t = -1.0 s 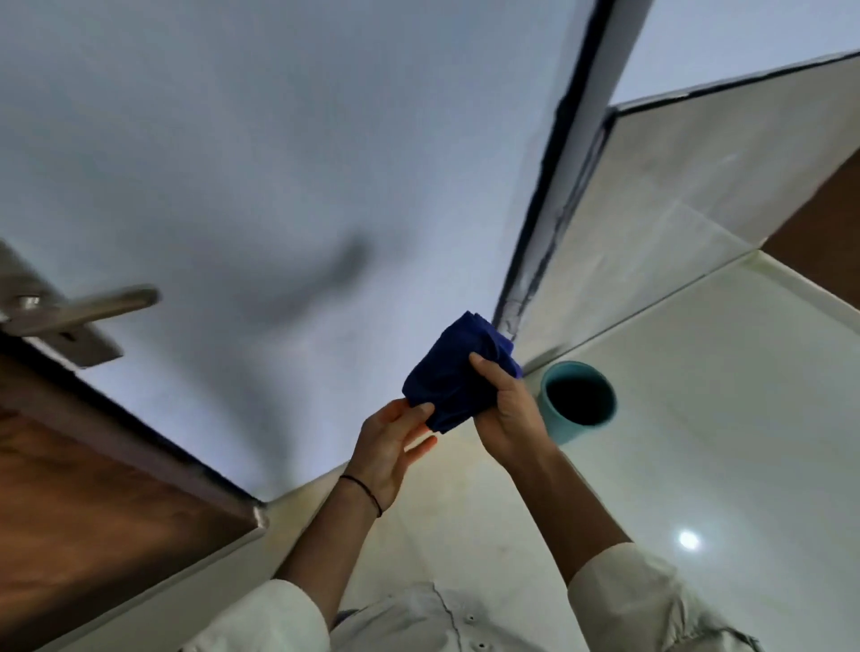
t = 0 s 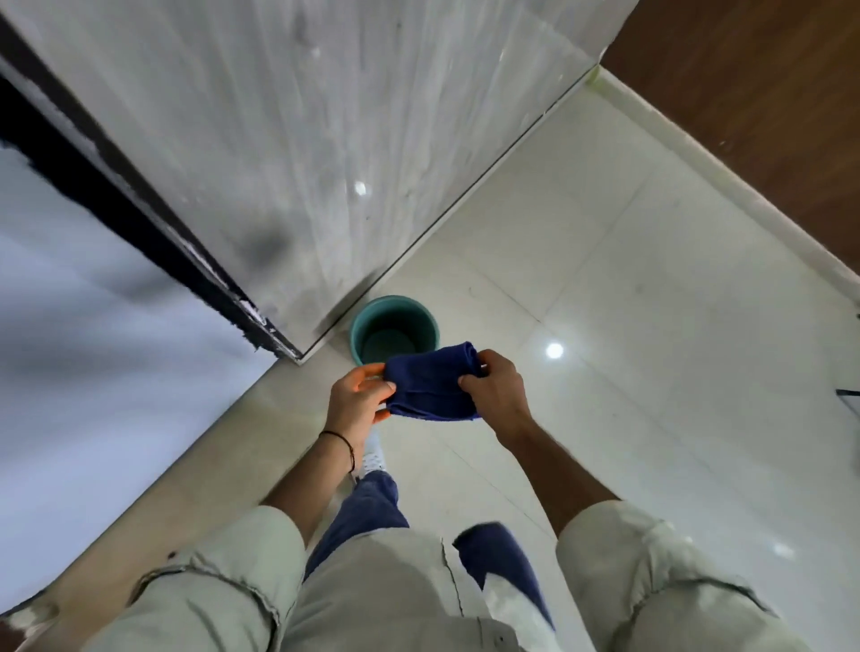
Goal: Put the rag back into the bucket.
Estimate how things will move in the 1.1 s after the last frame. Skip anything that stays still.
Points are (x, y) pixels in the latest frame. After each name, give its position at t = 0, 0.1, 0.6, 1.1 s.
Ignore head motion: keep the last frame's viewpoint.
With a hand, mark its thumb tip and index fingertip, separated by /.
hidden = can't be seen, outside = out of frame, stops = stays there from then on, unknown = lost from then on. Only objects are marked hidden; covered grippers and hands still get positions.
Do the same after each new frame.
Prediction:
dark blue rag: (433, 383) (432, 360) (411, 335) (405, 341)
left hand: (389, 390)/(393, 371) (392, 364)/(395, 343) (392, 340)/(390, 331) (380, 358)/(375, 356)
right hand: (469, 383)/(466, 372) (467, 360)/(465, 352) (433, 332)/(429, 327) (415, 343)/(411, 324)

